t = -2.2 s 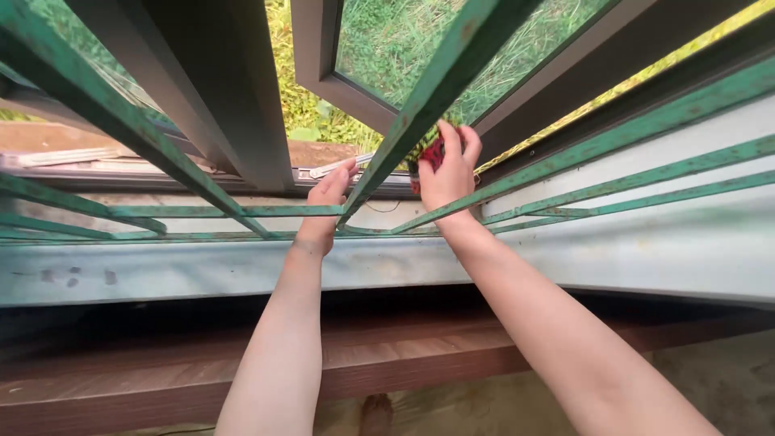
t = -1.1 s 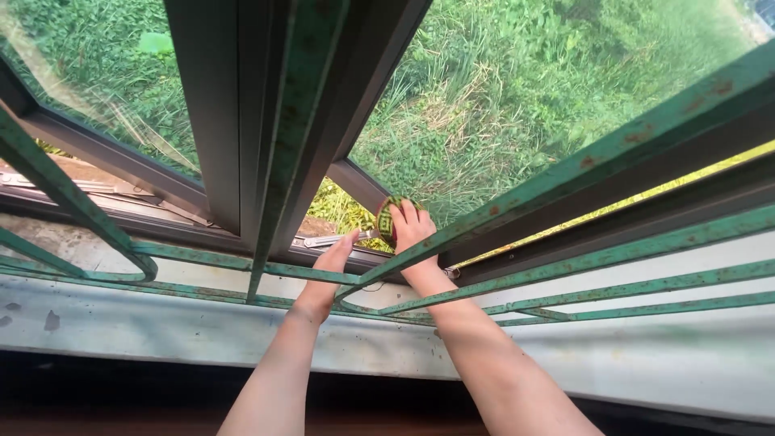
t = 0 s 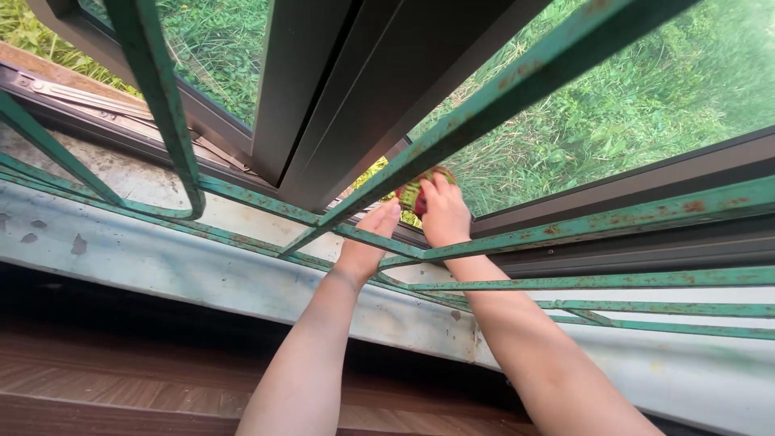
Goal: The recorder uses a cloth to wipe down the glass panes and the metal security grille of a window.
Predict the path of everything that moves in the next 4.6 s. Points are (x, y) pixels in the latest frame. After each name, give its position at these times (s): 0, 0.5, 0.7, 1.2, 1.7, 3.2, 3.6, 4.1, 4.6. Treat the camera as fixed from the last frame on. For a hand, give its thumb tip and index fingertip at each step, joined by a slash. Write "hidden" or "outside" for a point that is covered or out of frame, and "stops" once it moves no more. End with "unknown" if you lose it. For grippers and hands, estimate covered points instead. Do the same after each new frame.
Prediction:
red and green patterned cloth: (418, 194) (461, 199) (570, 213) outside hidden (674, 389) (471, 244) (468, 184) (387, 178)
dark-framed casement window sash: (581, 115) (581, 115) (581, 115) (581, 115) outside (631, 96) stops
left hand: (396, 210)/(399, 201) (389, 197)/(388, 194) (453, 210)/(442, 206) outside outside (415, 310)/(384, 250) (382, 264)/(388, 218) (383, 327)/(381, 308) (406, 296)/(398, 246)
right hand: (429, 206)/(420, 182) (479, 210)/(481, 184) (578, 226)/(586, 194) outside unknown

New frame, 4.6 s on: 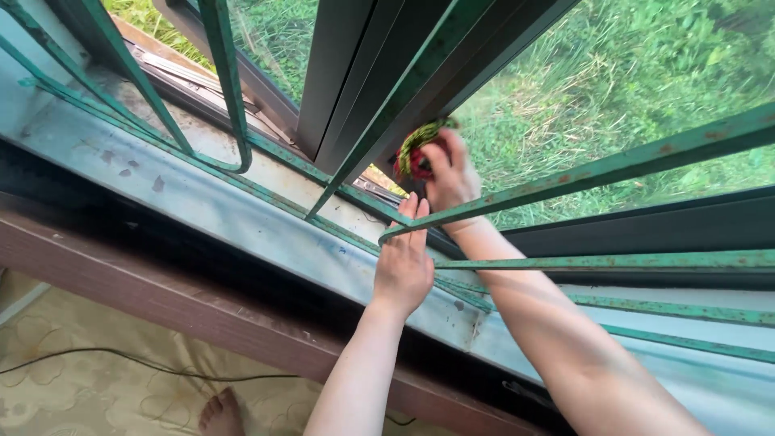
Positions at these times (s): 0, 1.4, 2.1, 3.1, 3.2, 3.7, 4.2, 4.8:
red and green patterned cloth: (421, 151) (493, 82) (401, 171) (395, 167) (409, 161) (389, 170) (406, 176) (403, 176)
left hand: (420, 253)/(421, 205) (451, 213)/(420, 172) (437, 227)/(406, 188) stops
right hand: (438, 170)/(429, 145) (499, 107)/(514, 67) (410, 187)/(403, 168) (399, 191)/(393, 164) (406, 186)/(409, 151) (405, 191)/(398, 159) (408, 195)/(415, 168) (413, 192)/(407, 156)

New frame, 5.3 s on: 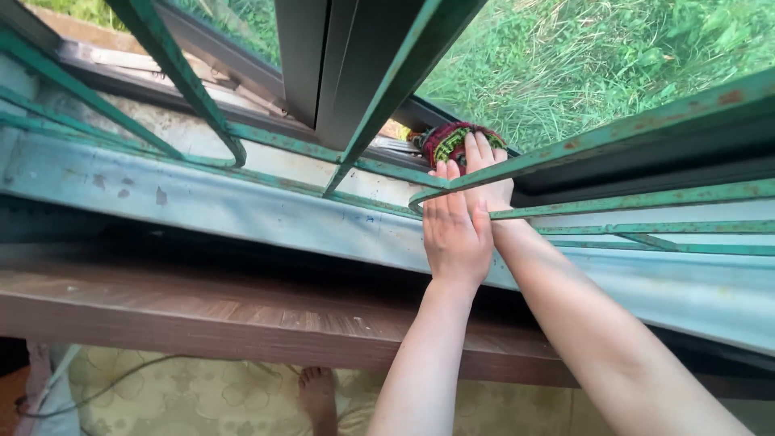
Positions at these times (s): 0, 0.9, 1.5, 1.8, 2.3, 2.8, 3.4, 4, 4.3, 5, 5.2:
red and green patterned cloth: (454, 144) (503, 212) (625, 190) (664, 113) (610, 164) (543, 134) (636, 176) (520, 189) (664, 203) (569, 202) (558, 212)
left hand: (483, 204)/(450, 166) (482, 215)/(470, 185) (633, 189)/(615, 172) (687, 127)/(656, 82) (583, 168)/(630, 162) (526, 156)/(551, 121) (630, 202)/(631, 162) (531, 184)/(515, 173) (687, 201)/(667, 178) (592, 193)/(567, 191) (577, 198)/(558, 195)
right hand: (445, 173)/(471, 135) (516, 243)/(528, 218) (615, 232)/(627, 192) (594, 291)/(629, 262) (548, 320)/(562, 299) (546, 321)/(558, 301) (541, 322)/(545, 309) (541, 326)/(543, 316) (535, 330)/(533, 324) (531, 347)/(531, 346) (523, 352)/(523, 349)

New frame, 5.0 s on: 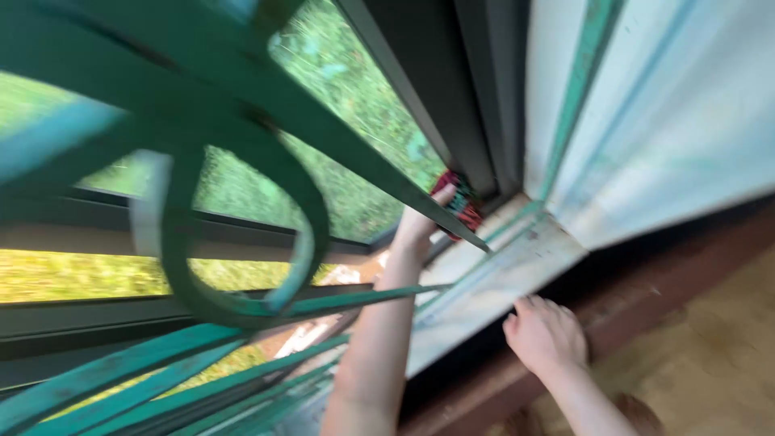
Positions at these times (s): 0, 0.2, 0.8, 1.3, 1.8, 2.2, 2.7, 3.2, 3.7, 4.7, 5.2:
red and green patterned cloth: (455, 201) (462, 208) (452, 219) (425, 278) (450, 251) (459, 191) (446, 208) (453, 207) (444, 213) (454, 267) (420, 270)
left hand: (454, 187)/(453, 193) (456, 194)/(456, 196) (456, 212)/(447, 214) (422, 271)/(411, 277) (455, 250)/(435, 257) (466, 206)/(444, 178) (454, 218)/(456, 205) (453, 223)/(451, 209) (446, 225)/(436, 216) (455, 285)/(443, 282) (370, 307)/(372, 301)
right hand: (515, 316)/(523, 312) (516, 323)/(525, 316) (515, 313)/(523, 304) (500, 308)/(506, 297) (525, 285)/(526, 272) (531, 281)/(534, 273) (534, 281)/(537, 273) (533, 285)/(537, 278) (537, 285)/(542, 280) (491, 294)/(480, 260) (429, 263)/(419, 245)

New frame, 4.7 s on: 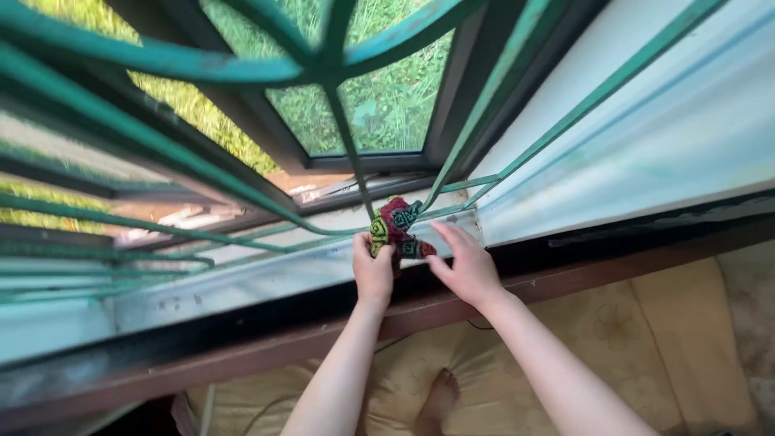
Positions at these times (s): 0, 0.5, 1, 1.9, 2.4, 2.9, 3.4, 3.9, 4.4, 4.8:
red and green patterned cloth: (397, 229) (364, 219) (372, 151) (304, 171) (297, 179) (329, 170) (298, 182) (293, 182) (330, 172) (334, 165)
dark-framed casement window sash: (357, 91) (357, 91) (357, 91) (357, 91) (357, 91) (357, 91) (357, 91) (357, 91) (327, 107) (315, 117)
left hand: (392, 246)/(381, 240) (293, 239)/(298, 234) (301, 208)/(307, 203) (305, 210)/(309, 209) (351, 232)/(331, 210) (349, 235)/(329, 212) (348, 240)/(329, 215) (346, 240)/(330, 215) (344, 244)/(331, 217) (339, 244)/(330, 218)
right hand: (429, 261)/(432, 227) (375, 215)/(373, 194) (380, 159)/(375, 137) (318, 183)/(309, 179) (319, 194)/(294, 181) (334, 182)/(334, 171) (313, 193)/(313, 185) (320, 204)/(291, 195) (339, 176)/(322, 155) (343, 161)/(328, 152)

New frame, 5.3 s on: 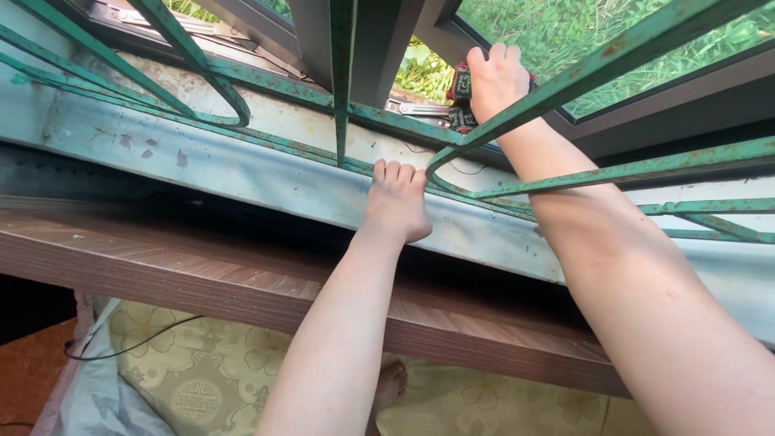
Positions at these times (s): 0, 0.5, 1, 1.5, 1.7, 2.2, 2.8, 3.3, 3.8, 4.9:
red and green patterned cloth: (466, 94) (470, 112) (495, 157) (473, 133) (509, 138) (434, 133) (485, 156) (480, 137) (507, 237) (464, 112)
dark-framed casement window sash: (575, 42) (610, 63) stops
left hand: (412, 210)/(414, 176) (409, 218)/(414, 172) (409, 218)/(415, 163) (407, 220)/(416, 167) (405, 220)/(413, 167) (402, 222)/(415, 166) (401, 223)/(415, 169) (403, 228)/(421, 171) (409, 228)/(421, 170) (402, 225)/(410, 159)
right hand: (482, 87)/(476, 63) (466, 127)/(469, 113) (503, 145)/(536, 137) (477, 136)/(485, 127) (514, 125)/(519, 132) (442, 155)/(442, 123) (491, 146)/(516, 136) (483, 148)/(488, 133) (502, 232)/(502, 224) (451, 136)/(458, 124)

